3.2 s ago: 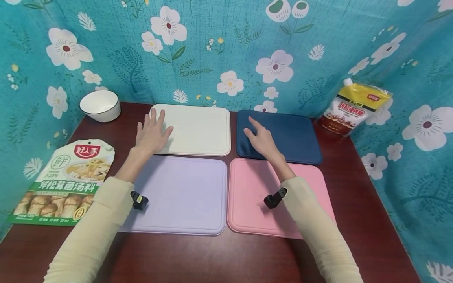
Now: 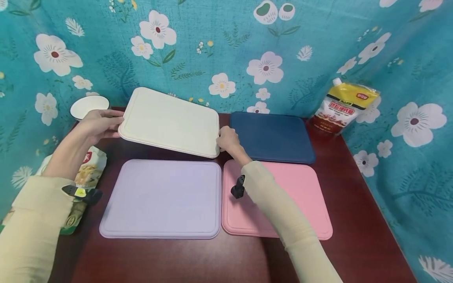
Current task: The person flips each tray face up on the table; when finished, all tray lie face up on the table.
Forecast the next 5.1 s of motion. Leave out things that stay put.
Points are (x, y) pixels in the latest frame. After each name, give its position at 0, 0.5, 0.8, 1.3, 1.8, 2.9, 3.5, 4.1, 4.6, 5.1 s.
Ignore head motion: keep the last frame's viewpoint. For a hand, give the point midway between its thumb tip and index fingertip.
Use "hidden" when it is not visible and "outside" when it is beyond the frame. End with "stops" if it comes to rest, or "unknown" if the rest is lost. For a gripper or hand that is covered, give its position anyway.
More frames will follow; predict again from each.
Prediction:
cream white tray: (173, 123) (173, 113) (174, 107) (176, 101) (182, 97) (208, 98) (222, 112) (227, 109) (221, 115) (216, 119)
left hand: (128, 116) (134, 94) (139, 81) (148, 68) (168, 59) (219, 64) (247, 79) (192, 98) (175, 127) (169, 130)
right hand: (225, 139) (220, 141) (217, 138) (211, 138) (205, 139) (230, 59) (247, 60) (263, 70) (270, 85) (266, 93)

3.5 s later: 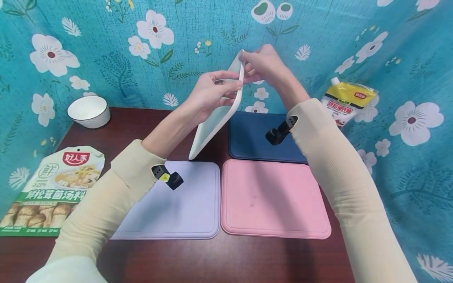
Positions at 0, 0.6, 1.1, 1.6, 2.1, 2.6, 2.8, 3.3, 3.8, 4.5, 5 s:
cream white tray: (220, 112) (225, 109) (220, 115) (214, 119) (199, 121) (179, 127) (176, 127) (173, 129) stops
left hand: (244, 79) (190, 99) (173, 127) (167, 130) (153, 127) (135, 128) (132, 129) (129, 131) stops
right hand: (245, 60) (261, 70) (268, 85) (265, 93) (251, 112) (229, 127) (225, 127) (220, 127) (219, 129) stops

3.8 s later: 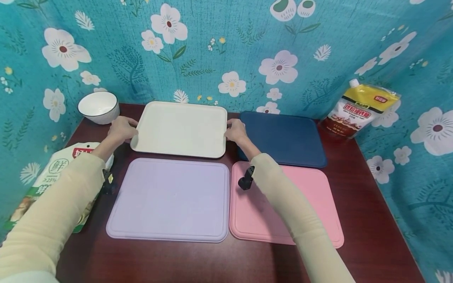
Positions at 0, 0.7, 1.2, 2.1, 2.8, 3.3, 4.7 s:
left hand: (138, 129) (139, 130) (137, 129) (160, 127) (198, 136) (226, 137) (252, 137)
right hand: (229, 129) (229, 131) (230, 131) (237, 131) (277, 139) (310, 144) (329, 147)

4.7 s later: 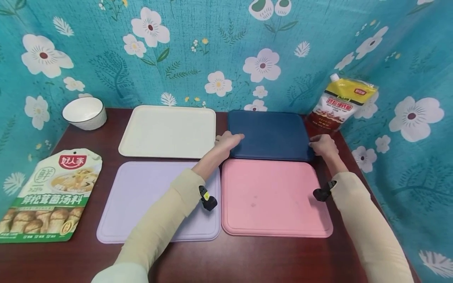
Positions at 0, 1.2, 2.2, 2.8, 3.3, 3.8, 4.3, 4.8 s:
dark blue tray: (270, 134) (268, 130) (259, 117) (253, 111) (250, 104) (245, 98) (249, 98) (257, 102)
left hand: (239, 135) (235, 127) (235, 100) (235, 86) (241, 70) (251, 59) (261, 59) (277, 61)
right hand: (315, 141) (311, 142) (292, 141) (283, 141) (271, 141) (252, 139) (261, 110) (279, 44)

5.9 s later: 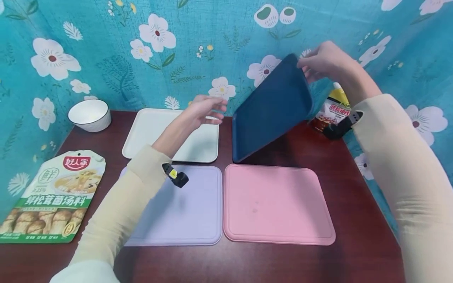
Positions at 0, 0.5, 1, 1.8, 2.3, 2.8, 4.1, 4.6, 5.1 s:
dark blue tray: (270, 111) (267, 116) (269, 126) (272, 133) (275, 137) stops
left hand: (229, 101) (213, 123) (218, 130) (229, 134) (233, 135) (233, 136) (236, 136) (236, 157) (230, 186)
right hand: (304, 62) (320, 80) (317, 104) (316, 131) (317, 137) (316, 138) (321, 149) (332, 178) (340, 214)

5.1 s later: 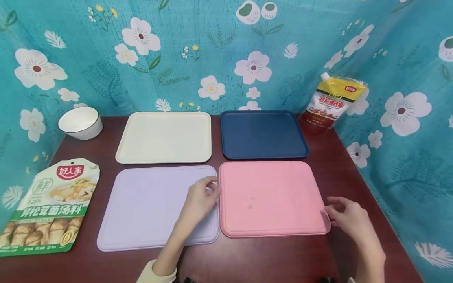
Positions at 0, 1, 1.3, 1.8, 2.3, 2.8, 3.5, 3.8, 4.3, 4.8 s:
pink tray: (270, 197) (274, 197) (275, 197) (277, 194) (281, 194) (279, 188) (271, 180) (266, 171) (252, 163) (263, 168)
left hand: (222, 184) (240, 197) (236, 194) (232, 184) (238, 187) (244, 183) (246, 164) (249, 151) (251, 139) (275, 135)
right hand: (332, 205) (335, 207) (336, 207) (337, 207) (338, 206) (332, 204) (309, 206) (297, 205) (284, 197) (294, 139)

